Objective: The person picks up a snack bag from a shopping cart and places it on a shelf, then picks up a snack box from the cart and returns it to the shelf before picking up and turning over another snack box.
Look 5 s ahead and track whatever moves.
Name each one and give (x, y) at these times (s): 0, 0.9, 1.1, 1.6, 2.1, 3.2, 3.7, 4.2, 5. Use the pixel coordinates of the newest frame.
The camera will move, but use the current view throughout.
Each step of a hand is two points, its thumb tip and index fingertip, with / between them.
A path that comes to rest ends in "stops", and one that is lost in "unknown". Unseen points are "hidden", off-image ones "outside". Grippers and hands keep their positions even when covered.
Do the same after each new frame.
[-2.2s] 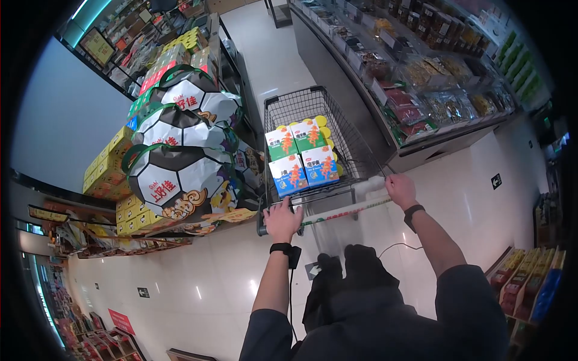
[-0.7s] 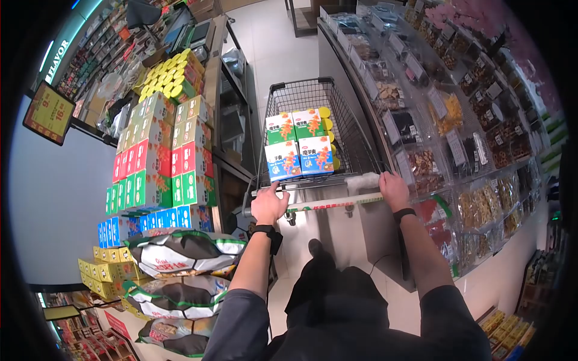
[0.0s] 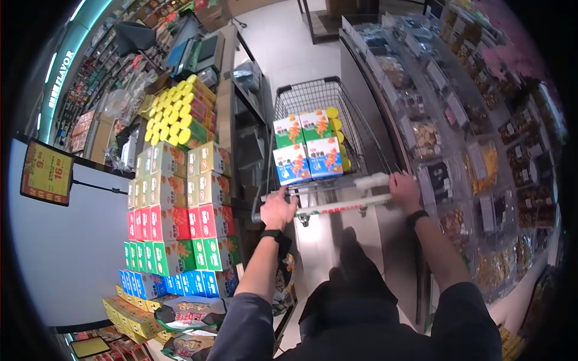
wire shopping cart: (320, 149) (302, 131) (298, 128) (288, 112) stops
blue and white snack box: (292, 164) (292, 164) (292, 164) (289, 160) (294, 170) (275, 127) (237, 178) (229, 214) (206, 238)
left hand: (295, 199)/(284, 188) (281, 173)/(270, 164) (281, 171)/(271, 163) (273, 135)/(268, 140) (281, 151)/(276, 157) (249, 95)/(242, 90) (199, 183)/(196, 188) (185, 257)/(184, 256) (169, 267)/(166, 282)
right hand: (392, 176)/(394, 181) (369, 142)/(374, 142) (333, 132)/(338, 128) (289, 140)/(294, 136) (289, 138)/(295, 133) (271, 95)/(268, 99) (214, 142)/(213, 137) (184, 224)/(180, 217) (167, 247)/(163, 241)

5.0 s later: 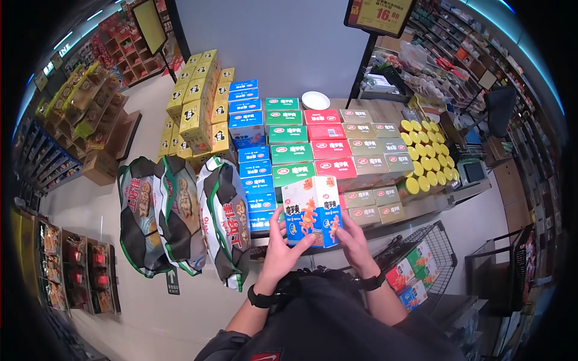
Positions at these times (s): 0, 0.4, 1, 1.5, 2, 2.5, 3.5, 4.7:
blue and white snack box: (312, 212) (325, 227) (334, 239) (317, 224) (289, 228) (289, 234) (293, 242) (303, 215)
left hand: (313, 237)/(282, 209) (329, 250)/(304, 223) (345, 266)/(314, 239) (305, 244)/(283, 225) (268, 243)/(275, 231) (260, 246)/(268, 233) (267, 251)/(275, 238) (286, 238)/(278, 221)
right hand: (335, 231)/(333, 209) (357, 227)/(348, 213) (359, 225)/(336, 225) (343, 229)/(337, 213) (327, 239)/(312, 229) (311, 266)/(307, 242) (311, 271)/(308, 248) (337, 236)/(316, 216)

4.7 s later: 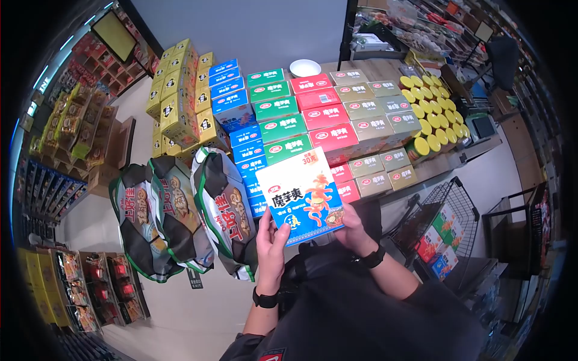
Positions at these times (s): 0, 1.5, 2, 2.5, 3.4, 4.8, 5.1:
blue and white snack box: (301, 197) (286, 189) (288, 200) (299, 215) (298, 213) (296, 220) (297, 221)
left hand: (285, 226)/(275, 206) (264, 225)/(244, 209) (269, 225)/(253, 202) (278, 245)/(261, 209) (250, 228)/(262, 210) (249, 211)/(280, 203) (250, 215)/(278, 204)
right hand: (342, 216)/(317, 195) (319, 215)/(316, 175) (328, 216)/(323, 183) (337, 223)/(325, 191) (333, 227)/(326, 187) (332, 229)/(330, 204) (334, 226)/(329, 201)

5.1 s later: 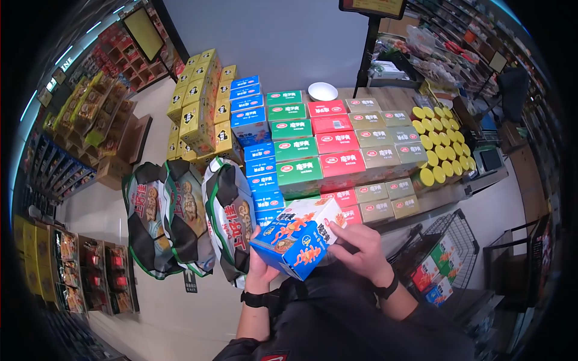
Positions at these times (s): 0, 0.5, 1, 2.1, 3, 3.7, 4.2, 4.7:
blue and white snack box: (299, 237) (315, 232) (317, 226) (241, 160) (237, 126) (248, 131) stops
left hand: (256, 227)/(284, 220) (277, 236)/(280, 222) (289, 240)/(270, 213) (226, 190)/(207, 141) (222, 142)/(222, 122) (230, 142)/(236, 128) (230, 143)/(237, 135) (229, 158)/(228, 147)
right hand: (333, 245)/(331, 223) (356, 215)/(329, 224) (347, 220)/(328, 215) (281, 178)/(275, 120) (255, 140)/(256, 112) (264, 137)/(266, 116) (261, 156)/(267, 133) (278, 166)/(281, 152)

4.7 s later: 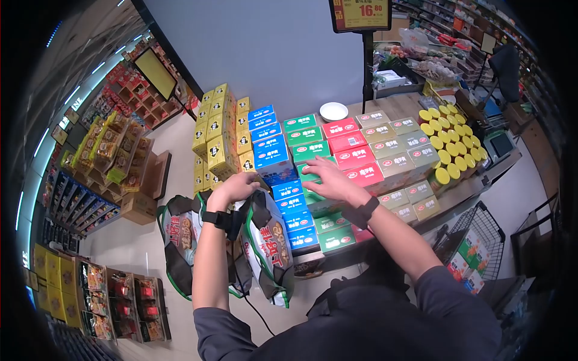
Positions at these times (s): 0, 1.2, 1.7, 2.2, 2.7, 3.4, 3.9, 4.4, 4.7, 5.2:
left hand: (259, 185)/(256, 175) (278, 173)/(271, 157) (278, 179)/(271, 168) (272, 183)/(273, 168) (270, 165)/(261, 154) (279, 217)/(278, 183) (364, 289)/(371, 266) (387, 283)/(388, 264) (390, 280)/(389, 261) (372, 291)/(377, 272)
right hand: (305, 187)/(305, 174) (316, 195)/(314, 189) unknown

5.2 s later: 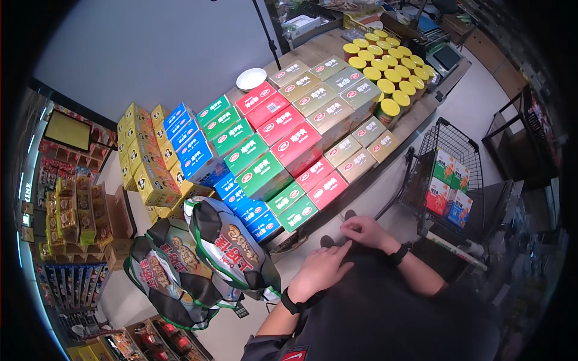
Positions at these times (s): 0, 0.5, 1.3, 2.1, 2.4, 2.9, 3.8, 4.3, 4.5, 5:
wire shopping cart: (448, 180) (448, 180) (464, 198) (446, 181) stops
blue and white snack box: (460, 208) (460, 208) (473, 209) (458, 206) (462, 194) (411, 200) (300, 231) (274, 223) (282, 218) (313, 206)
left hand: (351, 265)/(350, 242) (364, 274)/(364, 251) (464, 226)/(466, 213) (462, 217)/(458, 213) (465, 199)/(462, 197) (421, 227)/(413, 211) (279, 271)/(272, 248) (297, 251)/(239, 247) (301, 243)/(243, 236) (338, 230)/(275, 213)
right hand: (345, 233)/(344, 229) (359, 245)/(358, 239) (481, 218)/(480, 215) (466, 214)/(466, 213) (476, 199)/(476, 198) (440, 214)/(438, 198) (315, 255)/(303, 230) (301, 238)/(284, 208) (310, 219)/(291, 207) (338, 207)/(300, 187)

